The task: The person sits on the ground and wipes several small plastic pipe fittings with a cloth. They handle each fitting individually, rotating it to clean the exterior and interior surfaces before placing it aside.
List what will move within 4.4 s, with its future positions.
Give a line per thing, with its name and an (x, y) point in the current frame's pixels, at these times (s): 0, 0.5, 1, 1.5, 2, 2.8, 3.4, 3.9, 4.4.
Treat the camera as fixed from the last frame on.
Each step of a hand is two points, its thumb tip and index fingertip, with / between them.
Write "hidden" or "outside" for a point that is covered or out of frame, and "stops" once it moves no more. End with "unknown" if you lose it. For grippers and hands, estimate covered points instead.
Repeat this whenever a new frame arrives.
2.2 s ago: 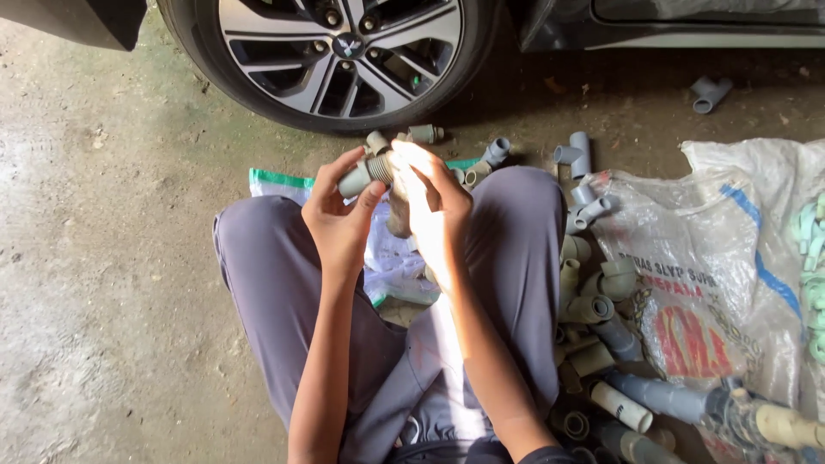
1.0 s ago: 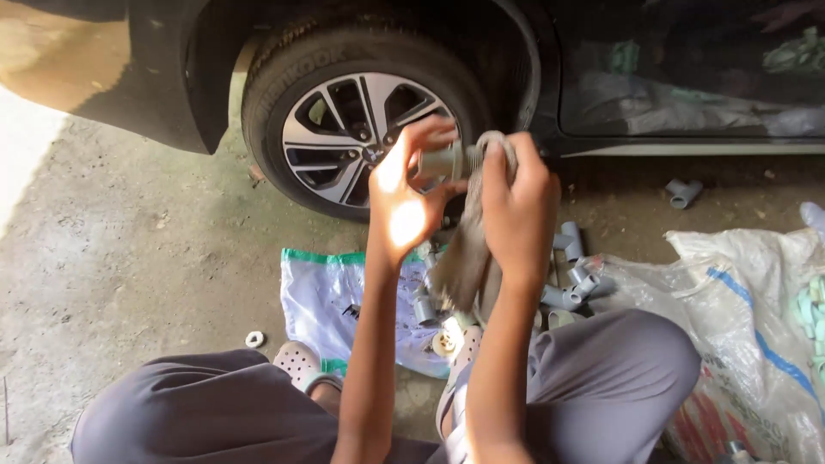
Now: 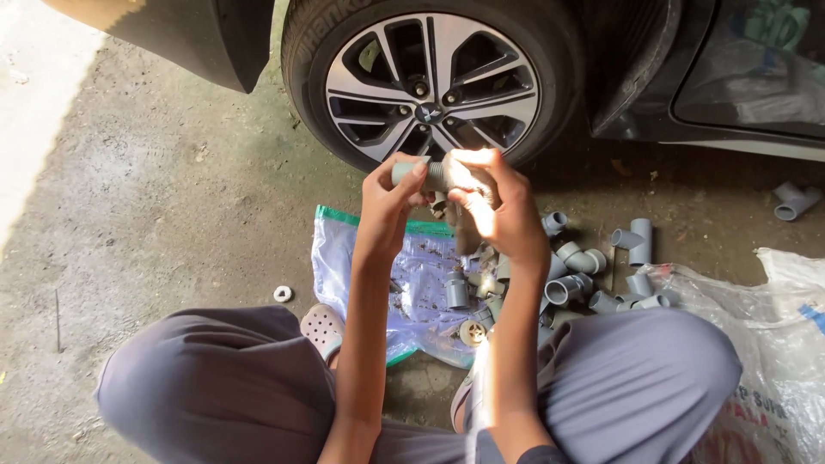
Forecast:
dirty beige cloth: (465, 206) (470, 226) (483, 240) (508, 234) (462, 237) (505, 191) (502, 195) (500, 198) (504, 216)
small pale threaded pipe adapter: (419, 175) (440, 174) (462, 193) (493, 187) (474, 176) (466, 173) (457, 171) (472, 176) (464, 187)
left hand: (425, 164)/(430, 170) (462, 186)/(443, 159) (477, 214)/(448, 146) (462, 207)/(457, 180) (461, 202)/(444, 168) (474, 198)/(438, 153) (458, 190)/(432, 149) (441, 184)/(457, 176) (447, 187)/(450, 187)
right hand: (444, 195)/(455, 160) (489, 163)/(482, 155) (507, 173)/(497, 159) (537, 179)/(535, 163) (494, 166)/(466, 158) (544, 156)/(526, 139) (505, 170)/(495, 149) (512, 174)/(520, 151) (498, 218)/(510, 158)

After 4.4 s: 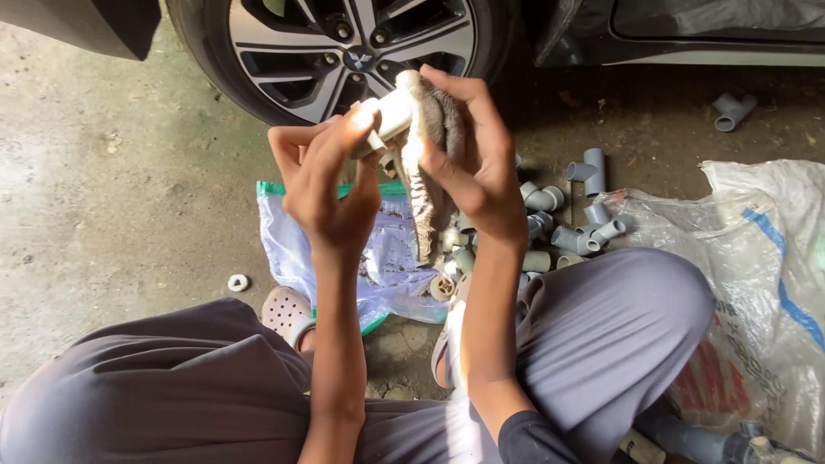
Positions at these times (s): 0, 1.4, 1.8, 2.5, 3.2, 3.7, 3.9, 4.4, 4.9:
dirty beige cloth: (431, 148) (432, 133) (438, 119) (390, 121) (426, 140) (428, 189) (450, 189) (426, 232) (381, 206)
small pale threaded pipe adapter: (382, 121) (389, 126) (363, 119) (339, 104) (357, 104) (390, 135) (394, 150) (376, 174) (346, 162)
left hand: (366, 127)/(361, 121) (413, 145)/(373, 97) (316, 103)/(329, 82) (308, 94)/(317, 72) (378, 126)/(312, 73) (408, 147)/(362, 113) (425, 158)/(384, 128) (395, 174)/(352, 153) (361, 173)/(330, 135)
right hand: (422, 151)/(428, 77) (441, 91)/(434, 97) (484, 73)/(456, 56) (375, 116)/(372, 71) (453, 98)/(447, 65) (431, 131)/(427, 99) (456, 135)/(456, 101) (415, 195)/(413, 146) (368, 168)/(355, 147)

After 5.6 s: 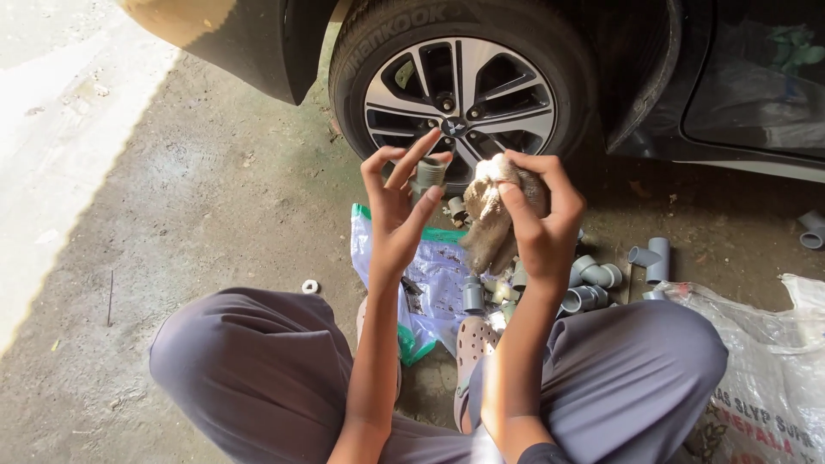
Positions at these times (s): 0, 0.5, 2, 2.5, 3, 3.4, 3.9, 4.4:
dirty beige cloth: (492, 209) (478, 225) (485, 183) (497, 206) (478, 216) (492, 204) (490, 191) (528, 187)
small pale threaded pipe adapter: (429, 175) (443, 204) (466, 158) (460, 165) (462, 180) (462, 168) (471, 168) (477, 166)
left hand: (439, 187)/(404, 153) (457, 205)/(431, 160) (474, 161)/(473, 121) (470, 175)/(454, 129) (439, 157)/(449, 140) (478, 184)/(454, 147) (476, 173)/(463, 146) (453, 162)/(490, 143)
right hand: (505, 184)/(509, 159) (500, 194)/(508, 159) (514, 161)/(516, 135) (504, 184)/(497, 162) (487, 193)/(492, 169) (501, 179)/(503, 161) (509, 171)/(516, 152) (558, 160)/(567, 144)

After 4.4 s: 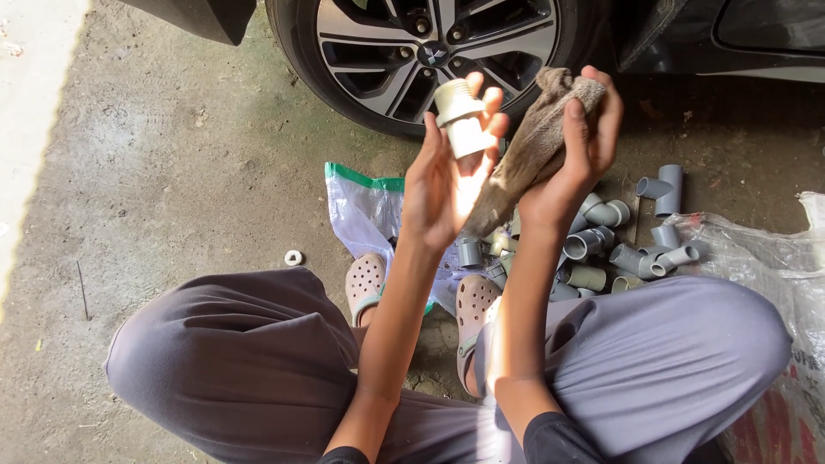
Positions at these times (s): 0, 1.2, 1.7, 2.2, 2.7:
dirty beige cloth: (531, 144) (521, 155) (501, 179) (478, 193) (519, 161)
small pale threaded pipe adapter: (462, 117) (471, 130) (454, 129) (431, 130) (475, 137)
left hand: (428, 115)/(476, 81) (467, 148)/(437, 74) (468, 144)/(410, 85) (422, 133)/(395, 94) (456, 163)/(458, 93)
right hand: (575, 103)/(587, 77) (533, 149)/(539, 123) (507, 165)/(489, 138) (489, 164)/(478, 137) (506, 165)/(549, 94)

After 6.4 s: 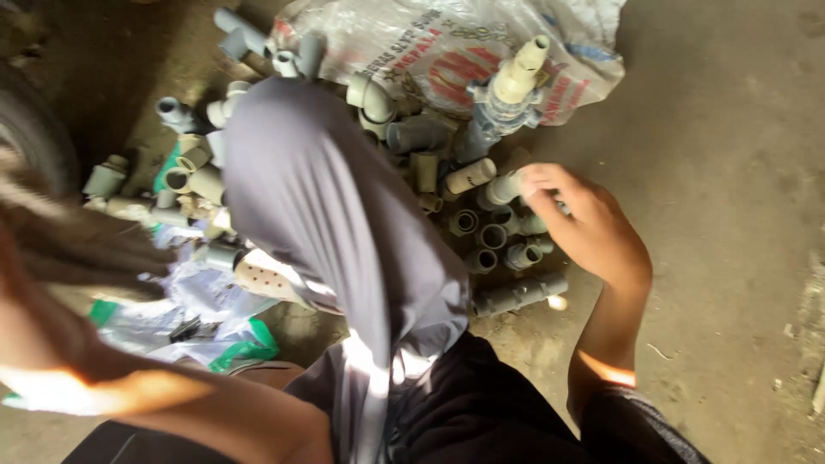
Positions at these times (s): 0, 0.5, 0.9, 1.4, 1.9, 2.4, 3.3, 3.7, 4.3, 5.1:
dirty beige cloth: hidden (134, 206) (163, 157) (72, 163) (96, 167) outside outside (40, 114) outside outside
large gray threaded pipe adapter: (222, 258) (222, 258) (222, 258) (191, 261) (132, 206) outside (28, 162) (41, 161) outside outside
right hand: (529, 194)/(529, 181) (91, 200)/(72, 153) (142, 125)/(144, 111) (54, 132)/(64, 121) (78, 152)/(79, 122) outside outside (30, 30)/outside outside outside

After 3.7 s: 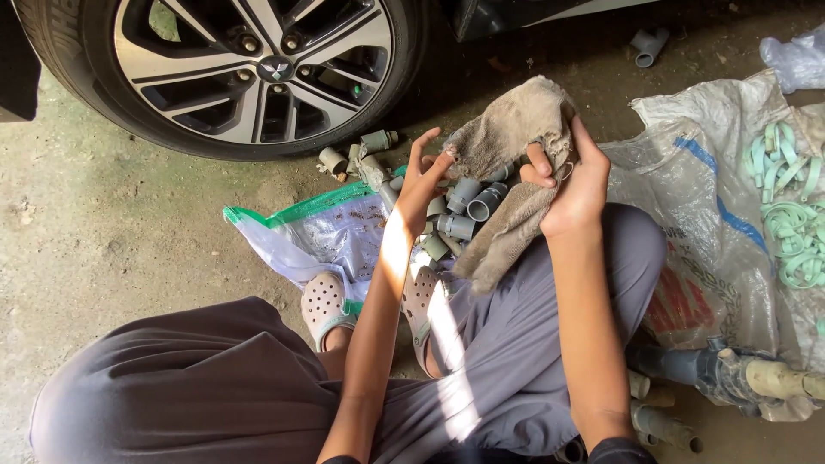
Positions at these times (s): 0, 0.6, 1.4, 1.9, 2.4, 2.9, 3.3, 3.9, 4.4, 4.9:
dirty beige cloth: (516, 148) (496, 150) (488, 165) (485, 172) (493, 169) (489, 178) (494, 173) (527, 199) (489, 228) (505, 210)
large gray threaded pipe adapter: (462, 152) (456, 145) (452, 149) (460, 153) (451, 143) (462, 144) (454, 137) (507, 132) (533, 178) (532, 195)
left hand: (450, 152)/(437, 132) (447, 142)/(444, 123) (450, 152)/(457, 135) (460, 147)/(473, 146) (440, 133)/(424, 112) (476, 144)/(440, 110) (469, 136)/(433, 107) (445, 130)/(442, 100) (471, 164)/(484, 146) (488, 208)/(480, 203)
right hand: (575, 120)/(554, 108) (494, 137)/(522, 96) (484, 161)/(486, 126) (480, 185)/(488, 140) (517, 150)/(511, 133) (488, 163)/(500, 183) (494, 167)/(499, 141) (537, 147)/(536, 136) (558, 177)/(560, 158) (579, 210)/(564, 159)

